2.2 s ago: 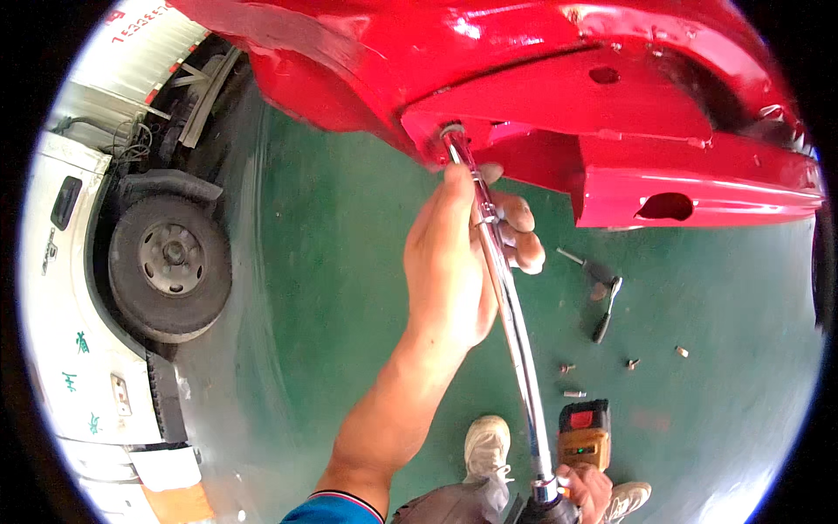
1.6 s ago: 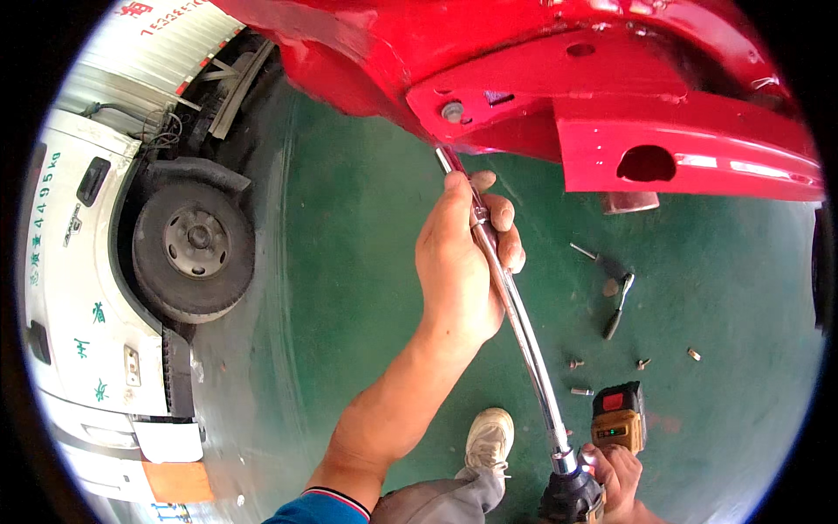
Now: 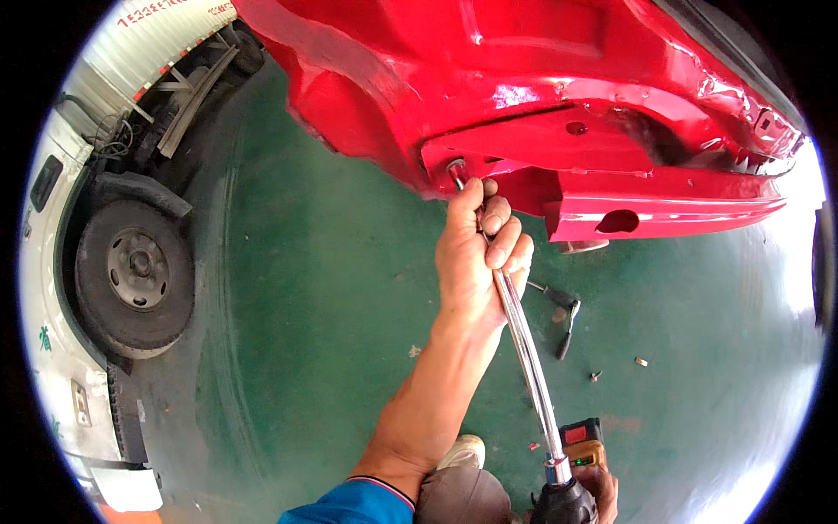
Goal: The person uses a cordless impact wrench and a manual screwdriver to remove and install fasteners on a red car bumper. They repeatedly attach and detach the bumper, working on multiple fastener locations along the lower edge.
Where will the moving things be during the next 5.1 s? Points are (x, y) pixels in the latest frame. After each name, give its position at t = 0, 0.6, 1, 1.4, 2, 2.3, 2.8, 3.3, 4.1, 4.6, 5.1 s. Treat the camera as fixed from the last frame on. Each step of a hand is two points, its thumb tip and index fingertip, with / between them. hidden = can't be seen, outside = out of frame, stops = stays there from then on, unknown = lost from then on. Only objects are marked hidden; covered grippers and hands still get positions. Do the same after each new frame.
yellow and black cordless impact wrench with chrome extension: (566, 487) (551, 476) (547, 469) (562, 470) (567, 459) (559, 463) (571, 468) (544, 462) (588, 456) (579, 451) (575, 449)
right hand: (547, 485)/(576, 472) (547, 478)/(555, 462) (530, 499)/(544, 484) (556, 474)/(552, 470) (558, 470)/(553, 458) (539, 486)/(544, 478) (535, 489)/(546, 464) (528, 476)/(534, 469) (563, 482)/(567, 477) (555, 470)/(561, 467) (553, 473)/(561, 467)

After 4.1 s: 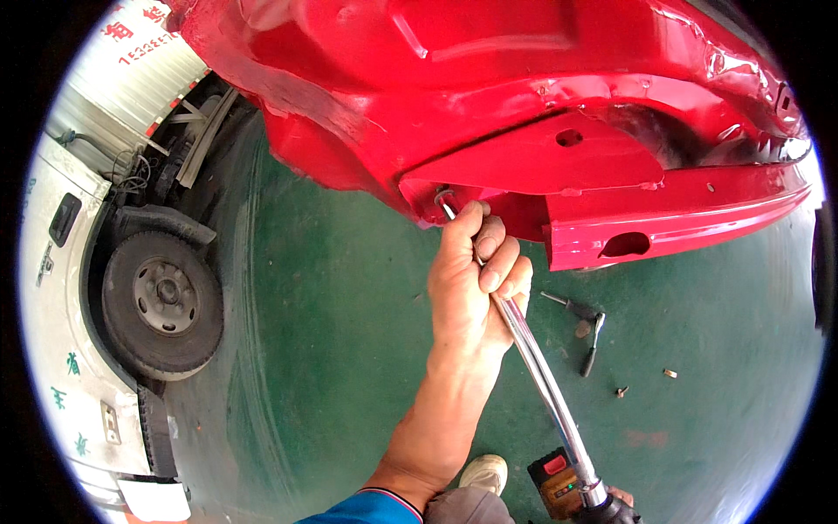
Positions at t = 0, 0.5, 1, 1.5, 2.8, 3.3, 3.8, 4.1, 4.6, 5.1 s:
yellow and black cordless impact wrench with chrome extension: (589, 495) (577, 493) (574, 490) (590, 484) (622, 485) (612, 483) (586, 494) (567, 499) (574, 494) (583, 493)
left hand: (468, 205)/(481, 216) (466, 204)/(480, 217) (469, 206)/(485, 214) (473, 203)/(478, 223) (486, 193)/(489, 227) (483, 197)/(486, 224) (480, 205)/(484, 226) (471, 218)/(477, 235) (476, 219)/(483, 234) (485, 211)/(485, 235)
right hand: (575, 510)/(581, 504) (565, 500)/(571, 496) (564, 502)/(572, 496) (584, 492)/(589, 489) (607, 476)/(617, 458) (598, 485)/(603, 489) (569, 504)/(576, 501) (562, 511)/(567, 510) (574, 499)/(579, 496) (579, 496)/(584, 504)

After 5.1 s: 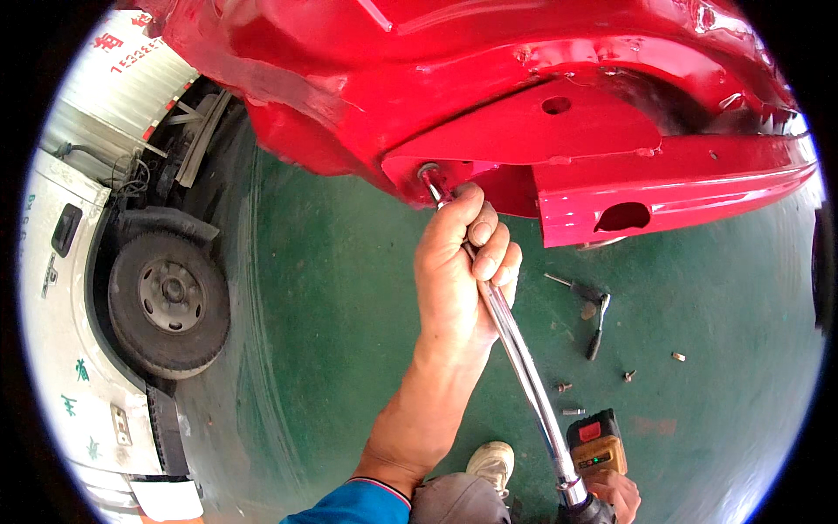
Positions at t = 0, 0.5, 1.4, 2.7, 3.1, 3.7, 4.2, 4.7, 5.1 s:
yellow and black cordless impact wrench with chrome extension: (580, 490) (585, 490) (578, 492) (567, 496) (568, 494) (568, 497) (570, 501) (594, 511) (657, 448)
left hand: (468, 187)/(468, 213) (465, 187)/(467, 211) (462, 190)/(464, 215) (461, 193)/(464, 208) (461, 189)/(461, 217) (460, 191)/(462, 214) (457, 187)/(462, 222) (433, 174)/(460, 191) (493, 319)/(508, 326)
right hand: (579, 489)/(585, 497) (577, 490)/(584, 497) (568, 495)/(579, 493) (567, 493)/(577, 495) (570, 492)/(579, 490) (567, 492)/(574, 491) (569, 487)/(577, 479) (571, 496)/(591, 476) (623, 470)/(628, 444)

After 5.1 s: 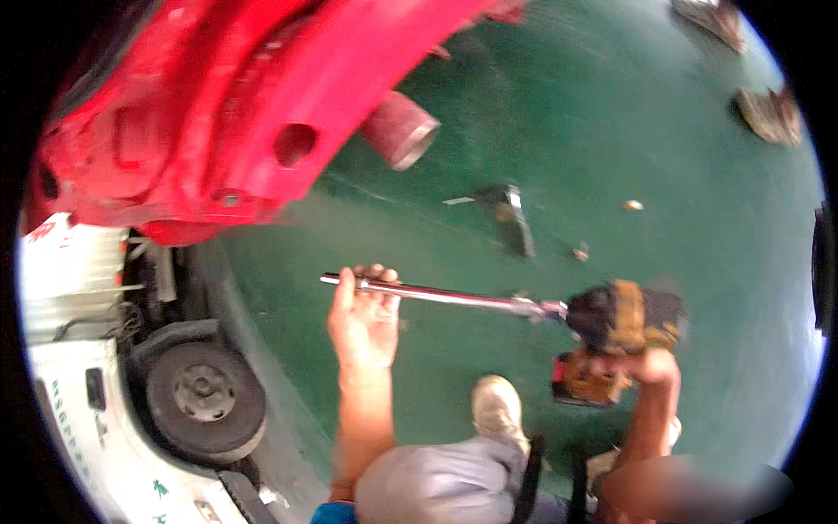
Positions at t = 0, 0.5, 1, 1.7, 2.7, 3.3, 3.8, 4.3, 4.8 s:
yellow and black cordless impact wrench with chrome extension: (615, 325) (674, 349) (711, 290) (710, 296) (652, 363) (637, 414) (612, 408) (578, 394) (533, 377)
small flange bolt: (580, 252) (526, 258) (455, 266) (409, 269) (353, 238) (312, 163) hidden hidden hidden
left hand: (342, 272)/(360, 271) (577, 266)/(571, 241) (443, 267)/(448, 257) (397, 271)/(406, 258) (328, 236)/(354, 223) (313, 182)/(338, 162) (298, 174)/(321, 155) (306, 171)/(333, 153) (282, 184)/(302, 167)
right hand: (596, 365)/(589, 332) (659, 379)/(656, 351) (714, 333)/(694, 300) (710, 346)/(693, 314) (663, 412)/(639, 378) (600, 451)/(606, 410) (579, 410)/(584, 394) (565, 399)/(559, 362) (534, 388)/(523, 340)

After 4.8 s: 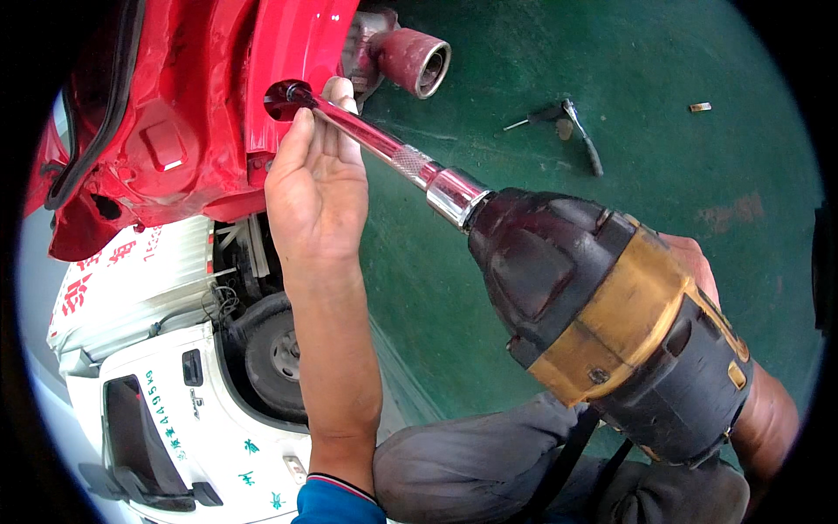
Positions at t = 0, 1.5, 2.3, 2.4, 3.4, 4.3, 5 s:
yellow and black cordless impact wrench with chrome extension: (602, 308) (578, 345) (584, 325) (591, 324) (557, 328) (698, 386) hidden
left hand: (298, 111)/(322, 92) (298, 81)/(346, 55) (295, 82)/(352, 54) (296, 78)/(355, 52) (308, 81)/(353, 63) (330, 96)/(390, 81) (648, 266)/(643, 241)
right hand: (598, 324)/(592, 253) (581, 362)/(613, 284) (578, 335)/(602, 261) (583, 335)/(605, 259) (594, 311)/(600, 271) (695, 364)/(712, 289) (794, 403)/(801, 326)

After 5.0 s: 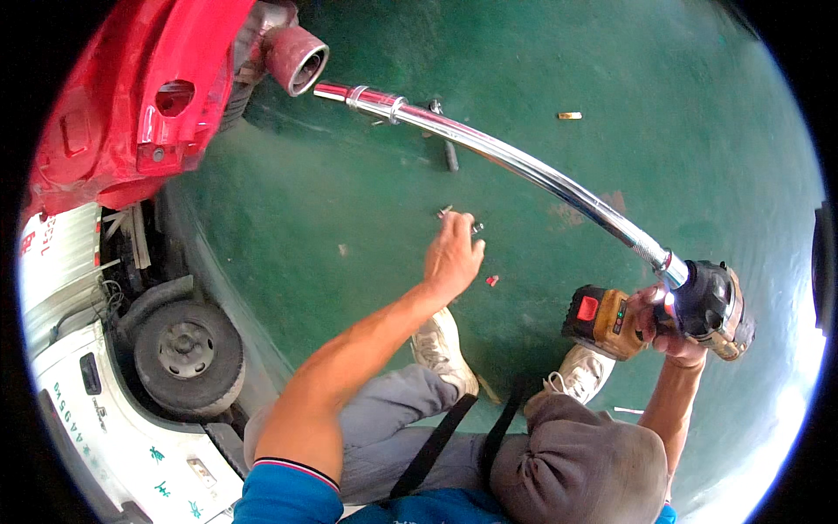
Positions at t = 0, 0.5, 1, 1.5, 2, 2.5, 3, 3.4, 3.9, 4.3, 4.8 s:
yellow and black cordless impact wrench with chrome extension: (694, 307) (700, 305) (664, 294) (652, 285) (531, 277) (472, 255) (444, 284) (351, 349) (358, 349) (352, 355) (357, 347)
small flange bolt: (444, 212) (444, 206) (347, 84) (341, 97) (242, 115) (206, 111) (208, 106) hidden hidden hidden hidden
left hand: (483, 249)/(477, 228) (441, 208)/(439, 198) (329, 85)/(347, 71) (325, 93)/(344, 90) (234, 118)/(246, 114) (210, 119)/(217, 110) (207, 120)/(219, 108) (219, 149)/(255, 137) (222, 148)/(250, 139) (223, 148)/(249, 139) (230, 149)/(253, 142)
right hand: (657, 351)/(650, 286) (663, 355)/(654, 288) (638, 342)/(630, 289) (623, 320)/(616, 285) (506, 298)/(510, 260) (449, 271)/(457, 247) (428, 287)/(420, 245) (403, 321)/(389, 278) (388, 312)/(394, 291) (390, 318)/(394, 293) (393, 305)/(395, 275)

